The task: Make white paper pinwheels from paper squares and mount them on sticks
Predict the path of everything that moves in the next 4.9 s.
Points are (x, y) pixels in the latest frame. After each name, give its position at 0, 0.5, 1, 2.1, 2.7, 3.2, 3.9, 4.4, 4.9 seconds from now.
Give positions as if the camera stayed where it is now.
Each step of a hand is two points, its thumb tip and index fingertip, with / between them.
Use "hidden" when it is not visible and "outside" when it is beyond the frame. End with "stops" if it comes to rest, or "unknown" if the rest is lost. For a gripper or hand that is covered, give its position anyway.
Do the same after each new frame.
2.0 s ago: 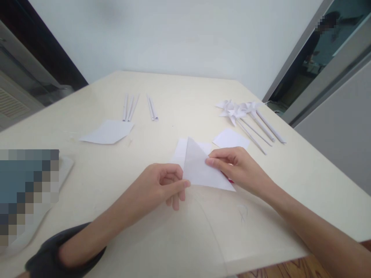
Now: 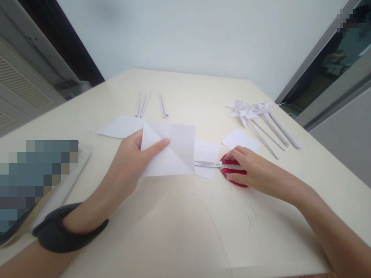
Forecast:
creased white paper square: (169, 150) (144, 131) (150, 137) (161, 142) (169, 148) (170, 148) (175, 152) (173, 151) (170, 148)
red-handled scissors: (223, 165) (231, 156) (222, 179) (218, 182) (217, 185) stops
left hand: (167, 144)/(167, 137) (148, 127)/(145, 117) (150, 127)/(153, 117) (160, 129)/(162, 118) (167, 142)/(170, 136) (166, 140)/(170, 131) (173, 144)/(176, 136) (171, 141)/(174, 133) (167, 140)/(172, 127)
right hand: (233, 172)/(226, 166) (226, 167)/(227, 165) (219, 184)/(223, 191) (208, 189)/(223, 196) (204, 195)/(220, 196) (204, 196)/(217, 193) (206, 194)/(219, 198) (205, 192)/(221, 198) (203, 196)/(218, 197)

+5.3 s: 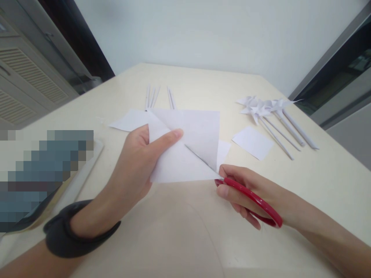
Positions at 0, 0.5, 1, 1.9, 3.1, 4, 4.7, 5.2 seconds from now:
creased white paper square: (184, 144) (192, 174) (209, 143) (172, 107) (186, 119) (184, 115) (191, 125) (191, 125)
red-handled scissors: (230, 184) (253, 141) (265, 137) (244, 167) (235, 176) (234, 176) (230, 174) (228, 173)
left hand: (182, 136)/(186, 123) (195, 160)/(198, 154) unknown
right hand: (216, 194)/(233, 196) (245, 147)/(249, 165) (242, 150)/(249, 151) (252, 171)/(238, 188) (230, 181)/(234, 199) (227, 183)/(246, 199) (224, 174)/(235, 197) (217, 179)/(232, 199)

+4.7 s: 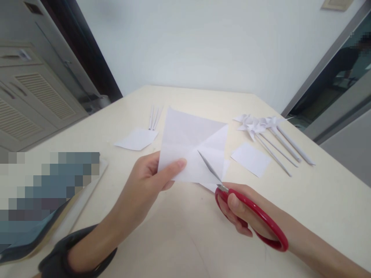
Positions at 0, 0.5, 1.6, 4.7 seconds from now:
creased white paper square: (192, 148) (193, 148) (204, 212) (185, 147)
red-handled scissors: (230, 195) (228, 193) (253, 161) (225, 194)
left hand: (185, 161)/(173, 176) (185, 161)/(171, 177) (193, 198)/(194, 195) (181, 166)/(178, 181)
right hand: (224, 196)/(237, 219) (217, 201)/(233, 221) (241, 183)/(244, 180) (216, 201)/(235, 219)

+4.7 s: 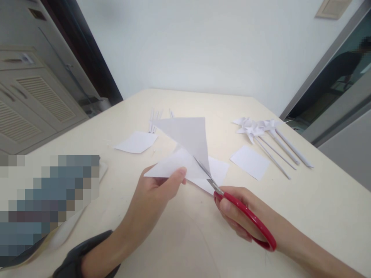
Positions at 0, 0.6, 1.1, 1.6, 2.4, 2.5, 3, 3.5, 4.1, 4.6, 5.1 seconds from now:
creased white paper square: (185, 151) (192, 153) (191, 154) (192, 154) (193, 153) (194, 153) (187, 148) (202, 175) (212, 188) (193, 146) (191, 143)
red-handled scissors: (225, 198) (226, 197) (225, 197) (225, 197) (225, 197) (224, 198) (227, 199) (253, 161) (251, 168) (256, 180) (228, 202)
left hand: (181, 170)/(178, 184) (188, 174)/(172, 192) (189, 175)/(184, 188) (189, 176)/(184, 188) unknown
right hand: (216, 204)/(234, 222) (213, 201)/(231, 220) (211, 207)/(234, 221) (211, 207)/(231, 221) (210, 206)/(230, 222) (211, 206)/(232, 222) (214, 211)/(234, 222) (241, 176)/(248, 181) (233, 193)/(244, 184) (273, 180)/(246, 203) (220, 205)/(234, 231)

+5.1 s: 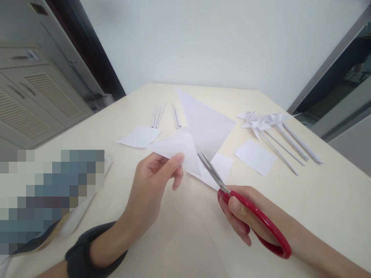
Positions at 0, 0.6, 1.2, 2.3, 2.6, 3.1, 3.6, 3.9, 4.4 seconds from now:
creased white paper square: (194, 137) (204, 151) (203, 152) (210, 168) (212, 173) (188, 146) (188, 146) (189, 146) (190, 148)
red-handled scissors: (232, 197) (233, 194) (234, 194) (252, 159) (260, 163) (263, 164) (238, 193) stops
left hand: (183, 158)/(176, 177) (206, 177)/(201, 200) (206, 177)/(201, 196) unknown
right hand: (224, 200)/(238, 226) (222, 200)/(237, 225) (221, 199)/(238, 225) (239, 180)/(243, 179) (231, 179)/(242, 183) (269, 164)/(251, 187) (234, 203)/(238, 220) (236, 200)/(238, 222) (229, 206)/(247, 225)

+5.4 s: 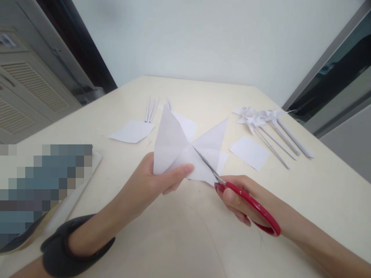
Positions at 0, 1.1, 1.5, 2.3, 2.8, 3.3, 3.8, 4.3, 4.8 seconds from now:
creased white paper square: (189, 148) (188, 154) (197, 168) (208, 212) (211, 223) (217, 235) (213, 229) (213, 224) (217, 257)
red-handled scissors: (227, 187) (228, 184) (231, 172) (235, 172) stops
left hand: (192, 166)/(168, 181) (181, 156)/(183, 151) (189, 172)/(191, 172) (218, 198)/(221, 179) (212, 186)/(209, 192) (214, 182)/(213, 194) (211, 185)/(210, 195) (212, 190)/(214, 199) (221, 204)/(223, 213)
right hand: (217, 200)/(235, 210) (217, 196)/(242, 197) (237, 179)/(234, 179) (221, 181)/(219, 184) (217, 187)/(217, 188) (223, 186)/(215, 190) (220, 185)/(216, 190) (220, 189)/(222, 195) (224, 205)/(224, 210)

